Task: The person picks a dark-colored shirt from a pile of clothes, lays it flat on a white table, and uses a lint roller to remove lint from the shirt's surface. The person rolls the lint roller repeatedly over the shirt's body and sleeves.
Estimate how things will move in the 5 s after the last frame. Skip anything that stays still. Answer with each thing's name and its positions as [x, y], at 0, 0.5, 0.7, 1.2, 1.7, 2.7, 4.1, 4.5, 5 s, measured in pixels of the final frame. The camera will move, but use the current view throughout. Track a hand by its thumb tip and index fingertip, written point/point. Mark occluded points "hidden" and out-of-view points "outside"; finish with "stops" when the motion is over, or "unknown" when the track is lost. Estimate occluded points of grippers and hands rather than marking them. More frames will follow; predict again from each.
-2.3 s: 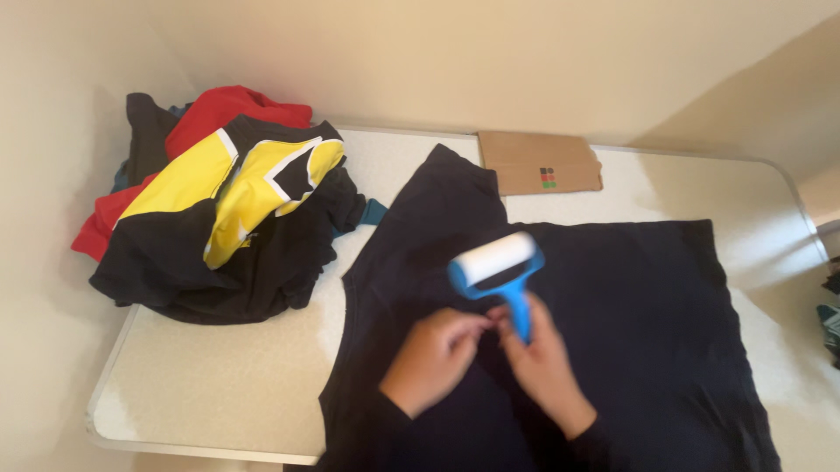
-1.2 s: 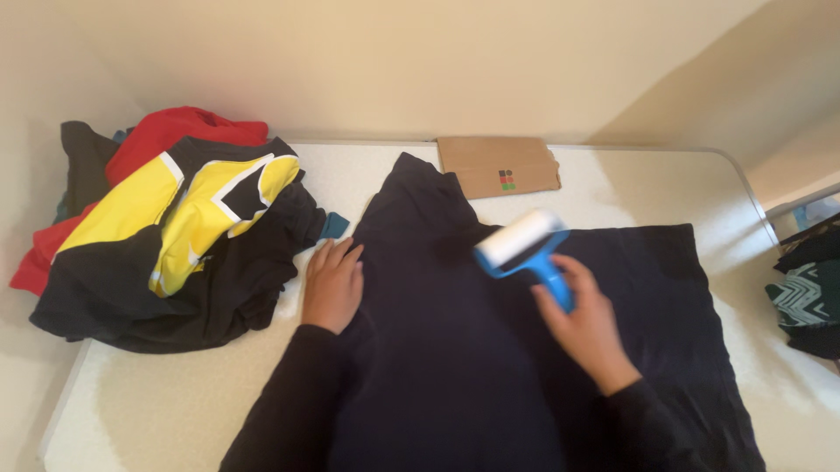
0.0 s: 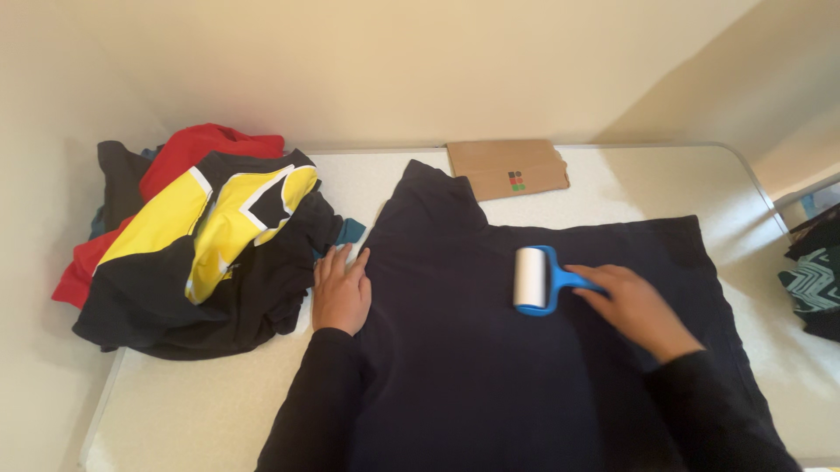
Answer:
blue lint roller: [546, 279] [527, 264] [437, 270] [467, 277] [596, 291] [505, 275] [449, 239] [478, 265] [557, 337]
left hand: [363, 275]/[366, 250] [363, 273]/[366, 252] [363, 274]/[367, 255] [361, 274]/[365, 254] [361, 274]/[365, 253] [412, 274]/[397, 245] [398, 235]/[403, 212] [402, 233]/[396, 207] [398, 229]/[392, 205]
right hand: [579, 293]/[570, 267] [556, 284]/[557, 257] [469, 282]/[466, 260] [497, 290]/[491, 267] [632, 308]/[627, 282] [528, 303]/[531, 280] [467, 267]/[468, 244] [500, 296]/[500, 274] [587, 374]/[592, 350]

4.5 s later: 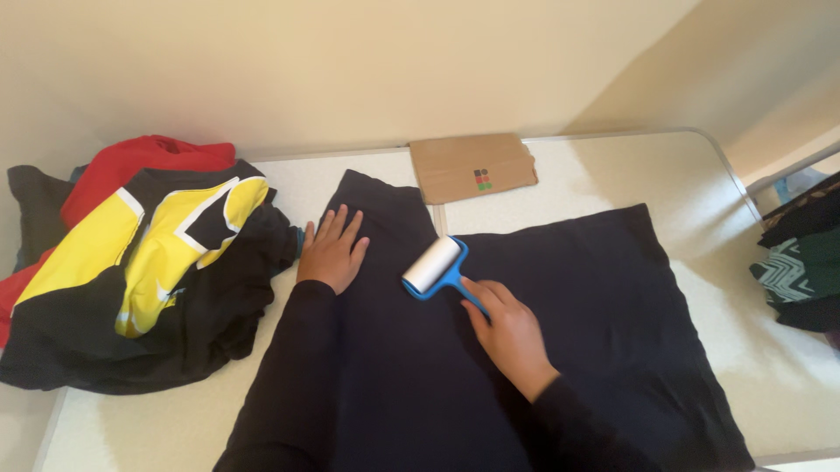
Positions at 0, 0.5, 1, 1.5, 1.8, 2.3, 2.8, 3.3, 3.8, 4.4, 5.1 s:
blue lint roller: [442, 273] [529, 343] [537, 299] [528, 292] [594, 360] [666, 348] [594, 244] [612, 240] [572, 224] [560, 195] [556, 186]
dark navy T-shirt: [496, 354] [496, 354] [496, 354] [496, 354] [496, 354] [496, 354] [496, 354] [497, 357] [496, 335] [485, 308] [489, 312]
left hand: [365, 240]/[358, 212] [362, 236]/[354, 210] [405, 253]/[406, 229] [441, 269]/[433, 235] [440, 266]/[433, 233] [443, 263]/[434, 233] [407, 307]/[381, 279] [367, 279]/[347, 254] [421, 215]/[406, 199] [407, 182]/[391, 164] [408, 279]/[374, 248]
right hand: [467, 305]/[466, 281] [560, 380]/[564, 354] [560, 337]/[571, 314] [548, 327]/[554, 305] [621, 403]/[629, 375] [686, 405]/[707, 376] [598, 286]/[615, 265] [612, 279]/[629, 260] [573, 262]/[589, 245] [560, 231]/[577, 214] [558, 221]/[572, 205]

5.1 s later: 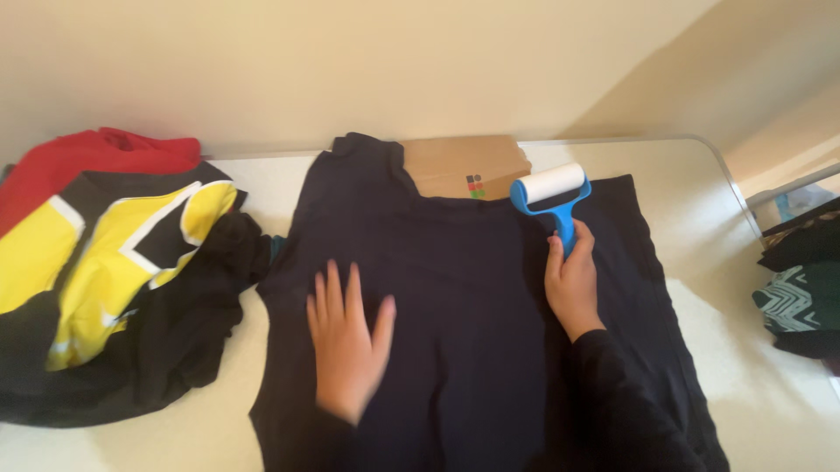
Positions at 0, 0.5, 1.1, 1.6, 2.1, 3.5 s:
blue lint roller: [555, 201] [535, 241] [522, 399] [684, 423] [445, 401] [582, 454]
left hand: [391, 303]/[355, 267] [377, 367]/[344, 324] [365, 365]/[342, 326] [363, 372]/[340, 335] [346, 408]/[309, 375] [330, 423]/[296, 383]
right hand: [556, 240]/[571, 222] [559, 281]/[567, 254] [569, 432]/[560, 390] [738, 463]/[738, 423] [492, 425]/[484, 390] outside/[621, 440]

